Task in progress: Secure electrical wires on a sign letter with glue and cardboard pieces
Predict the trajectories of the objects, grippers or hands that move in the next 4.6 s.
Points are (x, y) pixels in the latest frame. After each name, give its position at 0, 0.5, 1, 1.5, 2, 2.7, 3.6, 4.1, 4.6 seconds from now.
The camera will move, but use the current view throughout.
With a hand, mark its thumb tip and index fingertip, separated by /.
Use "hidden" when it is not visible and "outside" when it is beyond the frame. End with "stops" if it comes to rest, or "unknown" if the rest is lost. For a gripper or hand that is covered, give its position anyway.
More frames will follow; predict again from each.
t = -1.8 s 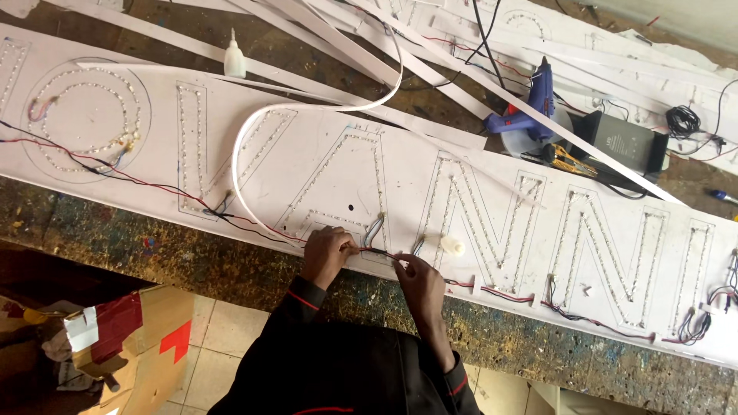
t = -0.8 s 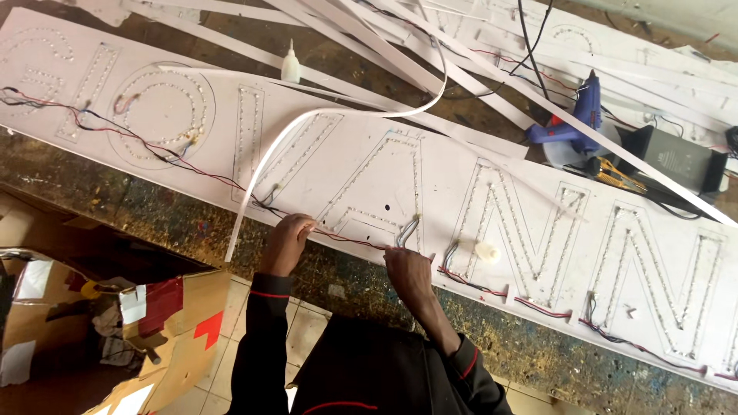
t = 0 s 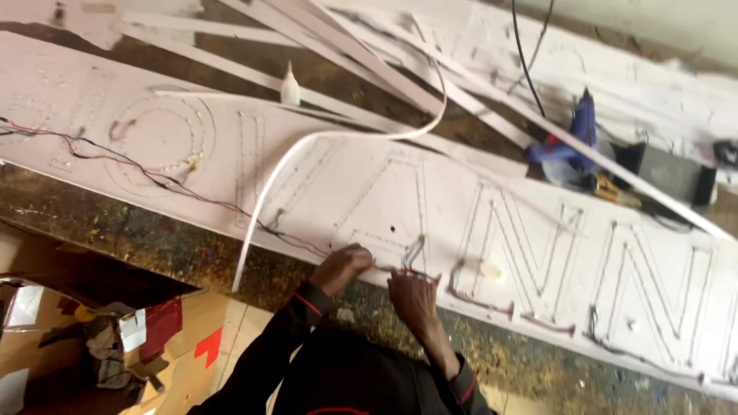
long curved white cardboard strip: (314, 135) (314, 135) (314, 135) (314, 135) (314, 135) (314, 135) (316, 132) (332, 128) (346, 139)
left hand: (373, 254)/(372, 263) (365, 266)/(361, 270) (368, 266)/(363, 269) (372, 261)/(371, 263) (374, 265)/(368, 268) (373, 266)/(363, 270) (261, 247)/(236, 235) (368, 254)/(366, 255) (383, 264)/(374, 267)
right hand: (386, 273)/(388, 277) (382, 277)/(388, 282) (375, 284)/(392, 277) (391, 267)/(391, 269) (384, 271)/(390, 272) (380, 272)/(385, 274) (354, 271)/(354, 270) (373, 274)/(367, 262) (388, 264)/(386, 269)

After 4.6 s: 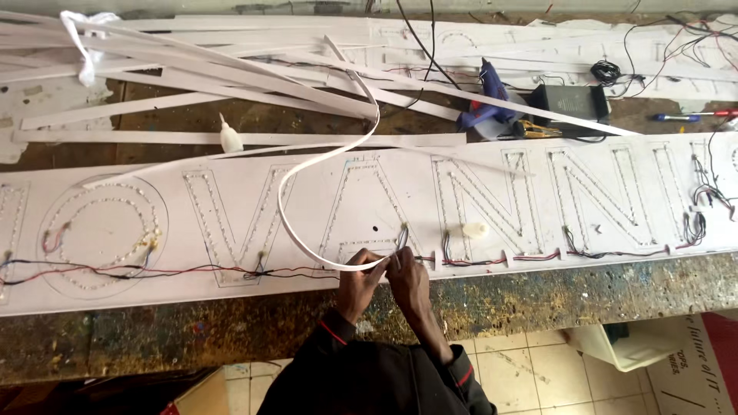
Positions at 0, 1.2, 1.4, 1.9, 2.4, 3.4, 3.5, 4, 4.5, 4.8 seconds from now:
long curved white cardboard strip: (303, 165) (288, 159) (289, 158) (289, 159) (291, 156) (290, 163) stops
small white glue bottle: (474, 231) (474, 231) (474, 231) (474, 231) (474, 231) (399, 262) (397, 262) (406, 265) stops
left hand: (386, 258)/(379, 265) (372, 273)/(371, 274) (370, 273)/(373, 275) (382, 268)/(379, 259) (384, 271)/(380, 257) (378, 274)/(371, 262) (379, 275)/(371, 263) (376, 274)/(369, 261) (371, 272)/(369, 266) (369, 271)/(365, 274)
right hand: (391, 256)/(390, 262) (388, 266)/(387, 264) (383, 269)/(382, 264) (384, 269)/(382, 258) (449, 240)/(464, 243) (387, 262)/(398, 254) (385, 262)/(396, 256) (393, 264)/(403, 257) (392, 269)/(400, 262) (396, 264)/(405, 259)

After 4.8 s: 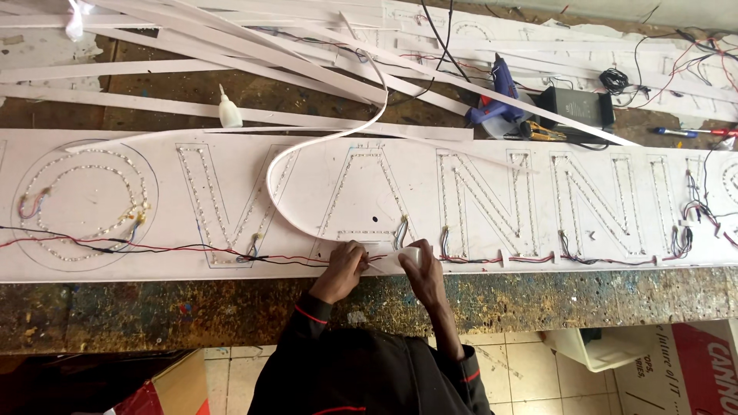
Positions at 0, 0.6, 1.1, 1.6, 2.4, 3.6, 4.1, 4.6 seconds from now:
small white glue bottle: (406, 257) (416, 235) (424, 222) stops
left hand: (367, 262)/(363, 264) (365, 258)/(363, 258) (366, 256)/(362, 259) (370, 253)/(364, 257) (370, 257)/(368, 258) (371, 261)/(369, 260) (369, 258)/(366, 234) (375, 259)/(374, 244)
right hand: (396, 257)/(404, 252) (409, 238)/(421, 234) (415, 235)/(434, 218) (370, 262)/(370, 256) (381, 261)/(381, 252) stops

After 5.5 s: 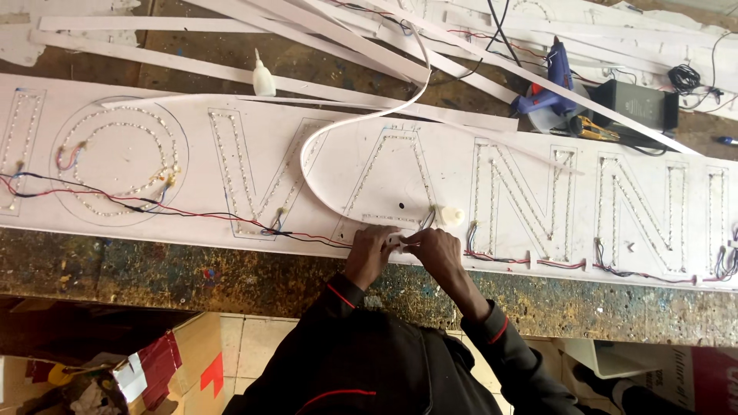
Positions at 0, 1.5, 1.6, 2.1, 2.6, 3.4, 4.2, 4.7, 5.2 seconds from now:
twisted red and black wires: (319, 239) (326, 249) (326, 249) (329, 248) (330, 249) (328, 248) (329, 249) (329, 246) (330, 252)
left hand: (397, 249)/(401, 229) (339, 250)/(337, 249) (339, 248)/(335, 247) (340, 246)/(335, 246) (354, 248)/(343, 247) (359, 247)/(348, 249) (353, 248)/(348, 247) (337, 239)/(337, 242) (333, 243)/(336, 243)
right hand: (404, 248)/(402, 243) (365, 253)/(364, 251) (361, 254)/(363, 252) (358, 251)/(363, 255) (356, 253)/(361, 256) (362, 249)/(361, 254) (363, 249)/(365, 253) (359, 249)/(366, 251) (363, 250)/(363, 257)

